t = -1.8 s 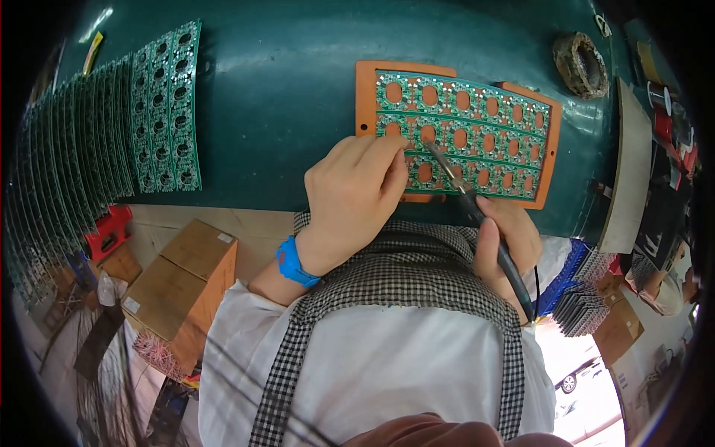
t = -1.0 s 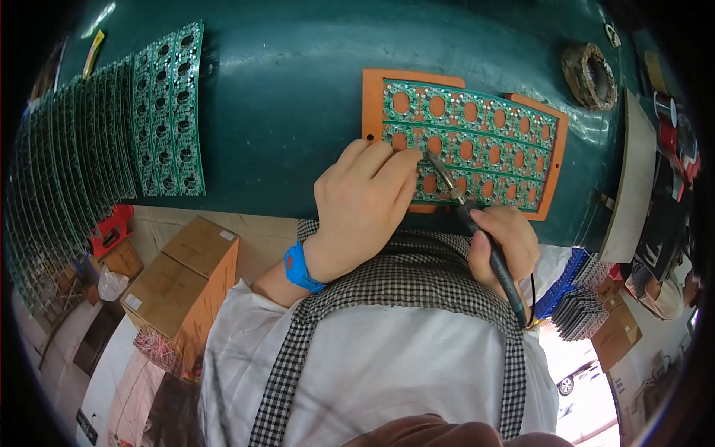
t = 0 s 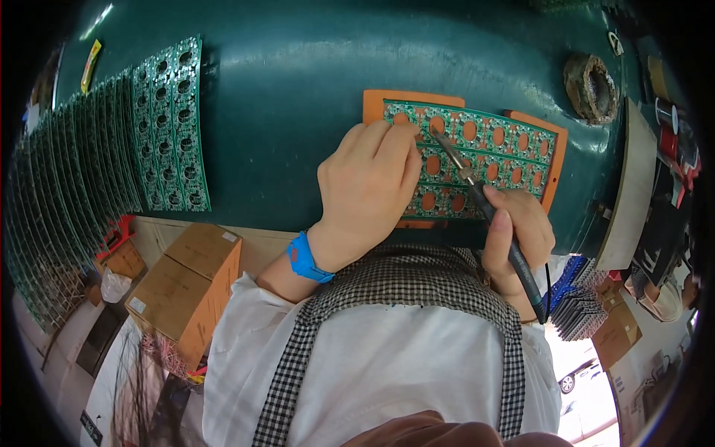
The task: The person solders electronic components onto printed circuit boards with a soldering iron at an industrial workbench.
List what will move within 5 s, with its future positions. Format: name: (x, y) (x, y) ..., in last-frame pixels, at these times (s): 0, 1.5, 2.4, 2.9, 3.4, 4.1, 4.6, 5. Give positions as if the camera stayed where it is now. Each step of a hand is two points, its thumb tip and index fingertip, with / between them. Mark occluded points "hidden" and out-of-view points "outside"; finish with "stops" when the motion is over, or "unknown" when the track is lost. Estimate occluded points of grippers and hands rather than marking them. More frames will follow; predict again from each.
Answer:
soldering iron: (490, 215) (472, 212) (459, 245) (454, 272) (449, 283) (461, 264) (449, 248) (467, 221)
left hand: (405, 144)/(413, 131) (393, 135)/(392, 130) (396, 173)/(396, 165) (396, 196)/(393, 195) (372, 204)/(370, 199) (371, 188)/(366, 185) (381, 173)/(380, 167) (371, 144)/(369, 136)
right hand: (495, 205)/(491, 187) (470, 204)/(469, 188) (462, 235)/(461, 223) (457, 262)/(454, 252) (453, 272)/(450, 264) (461, 250)/(460, 239) (448, 234)/(446, 224) (466, 207)/(465, 194)

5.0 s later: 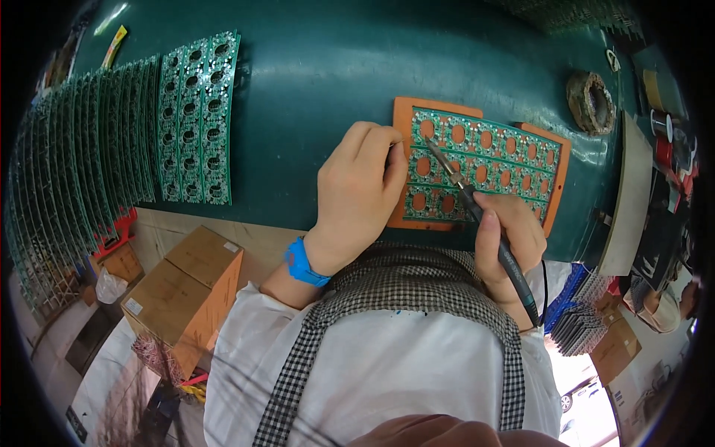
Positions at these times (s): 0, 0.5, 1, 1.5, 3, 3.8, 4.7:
soldering iron: (484, 221) (478, 215) (584, 188) (567, 190) (556, 160) (561, 186) (554, 205)
green circuit board panel: (484, 173) (484, 173) (484, 173) (484, 173) (487, 160) (482, 157) (485, 163)
left hand: (395, 149)/(395, 141) (396, 147)/(396, 139) (400, 158)/(387, 163) (407, 149)/(395, 146) (411, 155)/(395, 127) (399, 152)/(386, 93) (402, 157)/(392, 90)
right hand: (483, 209)/(483, 197) (480, 201)/(479, 190) (577, 169)/(594, 158) (551, 183)/(562, 176) (543, 158)/(555, 145) (545, 174)/(556, 172) (522, 197)/(549, 188)

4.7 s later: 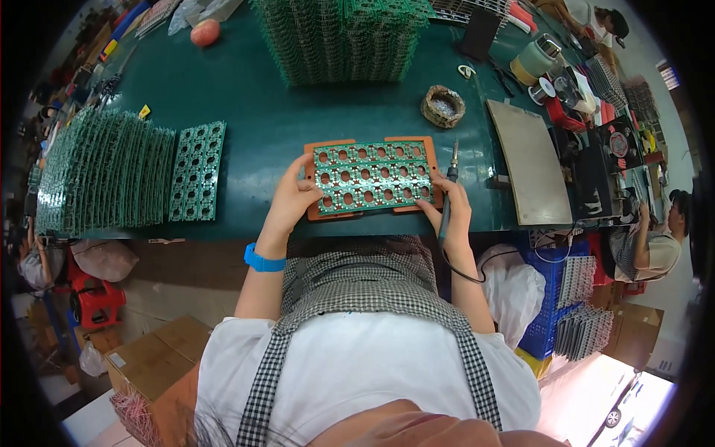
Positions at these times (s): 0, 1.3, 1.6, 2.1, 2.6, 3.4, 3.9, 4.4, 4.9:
soldering iron: (449, 192) (456, 196) (470, 199) (492, 189) (483, 188) (480, 199) (506, 41) outside outside
green circuit board panel: (373, 175) (372, 175) (377, 169) (402, 222) (391, 220) (377, 225) (206, 166) (196, 172) (202, 172)
left hand: (320, 188)/(309, 150) (320, 188)/(306, 154) (320, 193)/(311, 159) (310, 228)/(296, 217) (308, 225)/(291, 210) (300, 227)/(292, 223) (206, 233)/(200, 226) (197, 218)/(193, 219) (200, 212)/(196, 215)
right hand: (422, 199)/(436, 180) (434, 199)/(441, 185) (442, 198)/(458, 183) (460, 217)/(479, 181) (449, 210)/(470, 183) (447, 205)/(469, 188) (484, 18)/(481, 8) outside outside

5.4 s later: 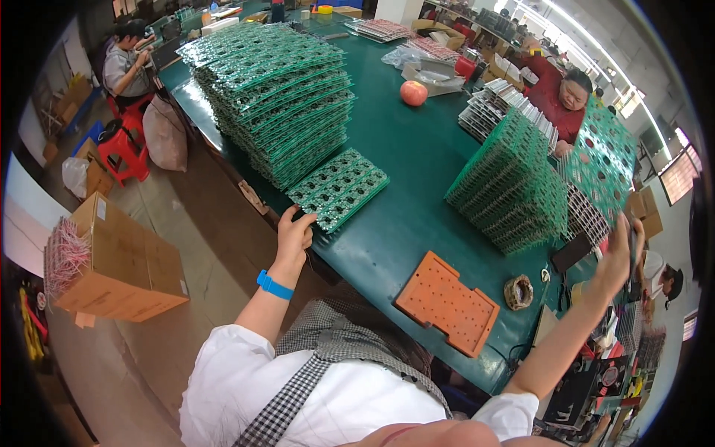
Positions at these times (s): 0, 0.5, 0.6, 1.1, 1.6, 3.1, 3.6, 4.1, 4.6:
soldering iron: (632, 240) (589, 377) (569, 389) (550, 377) (524, 331) (493, 326) (513, 431) (531, 438) (493, 347)
green circuit board panel: (338, 189) (336, 186) (342, 184) (338, 177) (337, 169) (337, 178) stops
green circuit board panel: (600, 162) (556, 315) (537, 326) (515, 321) (479, 294) (459, 300) stops
flat grey plate: (545, 330) (545, 330) (545, 330) (545, 330) (545, 330) (545, 330) (545, 330) (517, 354) (432, 314)
left hand: (313, 214)/(300, 204) (310, 216)/(287, 203) (328, 215)/(312, 192) (346, 201)/(351, 182) (343, 184)/(351, 173) (410, 318)/(424, 298) (382, 267)/(389, 263) (405, 264)/(419, 266) (401, 263)/(397, 246)
right hand: (623, 220)/(630, 217) (571, 369)/(585, 365) (554, 373)/(570, 370) (532, 366)/(547, 364) (504, 338)/(508, 332) (479, 335)/(487, 325) (524, 416)/(520, 428) (530, 422)/(533, 428) (485, 341)/(492, 342)

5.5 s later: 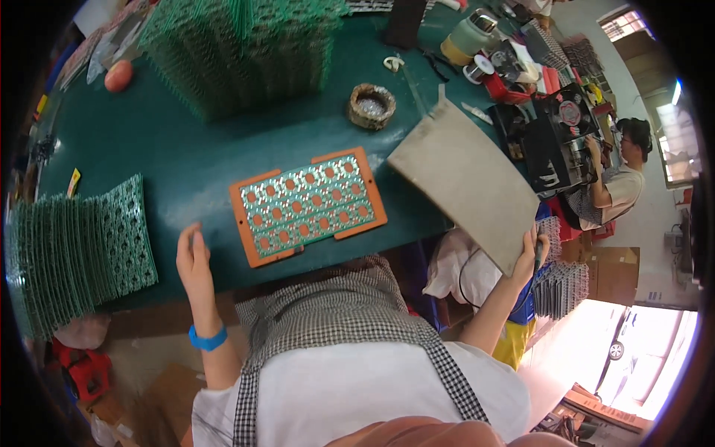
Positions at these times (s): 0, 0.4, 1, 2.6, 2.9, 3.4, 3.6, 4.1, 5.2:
soldering iron: (537, 251) (505, 226) (388, 215) (408, 206) (403, 210) (418, 227) (415, 229) (416, 229) (408, 261)
green circuit board panel: (307, 206) (307, 206) (297, 224) (301, 219) stops
flat grey plate: (467, 184) (464, 138) stops
orange board jig: (308, 207) (308, 207) (300, 222) stops
left hand: (194, 232)/(201, 222) (210, 239)/(216, 231) (240, 233)/(233, 225) (335, 196)/(340, 185) (339, 197)/(345, 183) (341, 215)/(345, 204) (341, 221)/(346, 208) (345, 224)/(347, 208) (349, 239)/(355, 229)
right hand: (524, 233)/(533, 233) (498, 204)/(507, 207) (358, 218)/(374, 205) (404, 197)/(405, 197) (396, 201)/(397, 199) (416, 219)/(415, 219) (412, 221)/(410, 219) (413, 222)/(410, 218) (409, 252)/(405, 250)

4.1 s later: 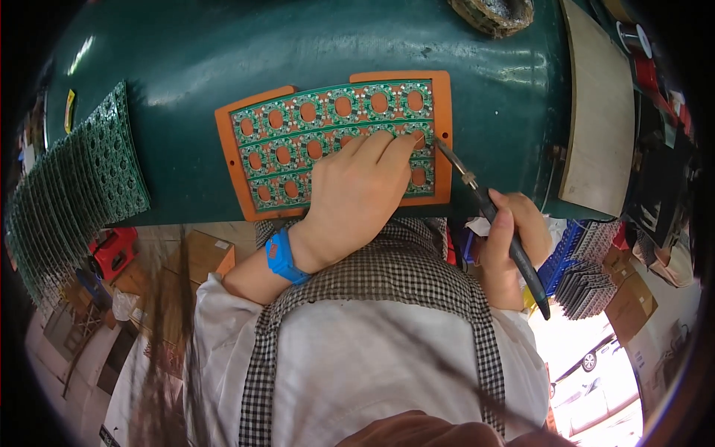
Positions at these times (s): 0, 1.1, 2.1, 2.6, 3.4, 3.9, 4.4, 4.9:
soldering iron: (496, 220) (466, 253) (482, 237) (473, 228) (484, 227) (506, 210) (491, 214) (488, 186)
left hand: (400, 165)/(411, 143) (400, 185)/(412, 174) (384, 165)/(387, 160) (386, 168)/(392, 151) (371, 155)/(376, 147) (381, 126)/(378, 120) (383, 128)/(381, 122) (387, 130)/(390, 115)
right hand: (497, 207)/(496, 198) (473, 243)/(470, 236) (485, 221)/(482, 216) (472, 209)/(471, 208) (488, 212)/(485, 209) (518, 201)/(506, 193) (497, 206)/(495, 200) (488, 170)/(487, 167)

